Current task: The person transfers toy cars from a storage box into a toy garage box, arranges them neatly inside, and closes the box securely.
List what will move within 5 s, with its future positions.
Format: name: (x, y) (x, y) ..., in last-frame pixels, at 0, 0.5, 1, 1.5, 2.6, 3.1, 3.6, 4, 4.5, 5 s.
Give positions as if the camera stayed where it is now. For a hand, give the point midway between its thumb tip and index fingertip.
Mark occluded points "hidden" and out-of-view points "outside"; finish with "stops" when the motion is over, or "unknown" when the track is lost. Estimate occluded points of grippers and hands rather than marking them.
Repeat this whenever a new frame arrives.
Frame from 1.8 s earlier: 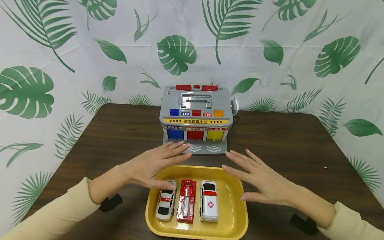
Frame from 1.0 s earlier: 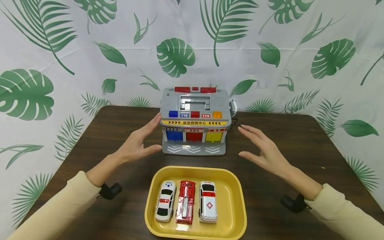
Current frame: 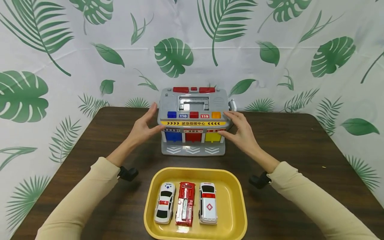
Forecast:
right hand: (223, 123) (221, 123) (220, 123) (220, 123) (221, 123) (221, 123) (221, 123) (222, 122) (229, 125) (229, 156)

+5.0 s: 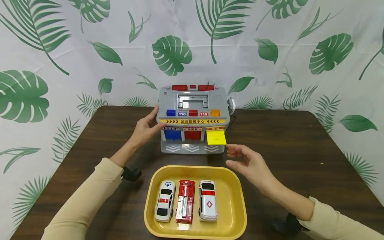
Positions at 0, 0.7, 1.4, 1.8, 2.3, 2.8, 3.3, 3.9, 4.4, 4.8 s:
white toy ambulance: (208, 201) (208, 201) (208, 201) (208, 200) (206, 200) (206, 200) (205, 195) (206, 190) (211, 179) (232, 151)
right hand: (228, 154) (217, 191) (211, 194) (210, 194) (208, 195) (209, 194) (208, 194) (209, 187) (214, 174) (235, 149)

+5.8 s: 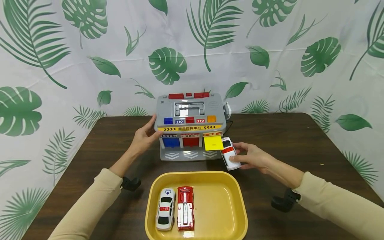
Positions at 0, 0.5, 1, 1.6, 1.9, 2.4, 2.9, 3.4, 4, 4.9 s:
white toy ambulance: (229, 153) (223, 157) (217, 156) (216, 156) (214, 156) (214, 155) (214, 153) hidden hidden hidden
right hand: (232, 152) (224, 152) (219, 151) (218, 150) (218, 148) (221, 148) (221, 148) (221, 146) (224, 144) (221, 138)

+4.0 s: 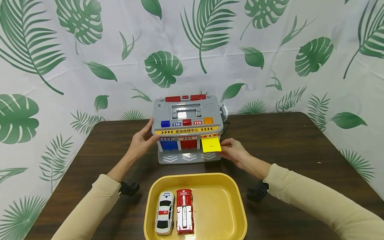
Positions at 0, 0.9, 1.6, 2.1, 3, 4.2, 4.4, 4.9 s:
right hand: (222, 145) (219, 139) (215, 143) stops

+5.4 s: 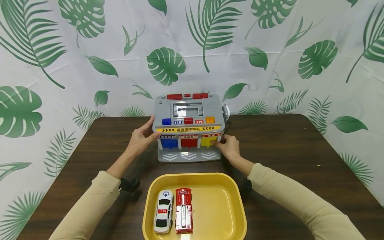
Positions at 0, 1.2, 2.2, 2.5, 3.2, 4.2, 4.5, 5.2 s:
right hand: (216, 142) (221, 142) (232, 130) (226, 124) (199, 125) (191, 127) stops

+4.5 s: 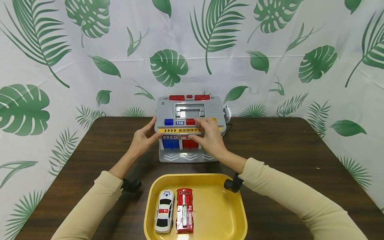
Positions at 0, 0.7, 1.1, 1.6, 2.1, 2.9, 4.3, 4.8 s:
right hand: (193, 128) (192, 130) (193, 129) (193, 129) (193, 130) (193, 131) (196, 141) (195, 173)

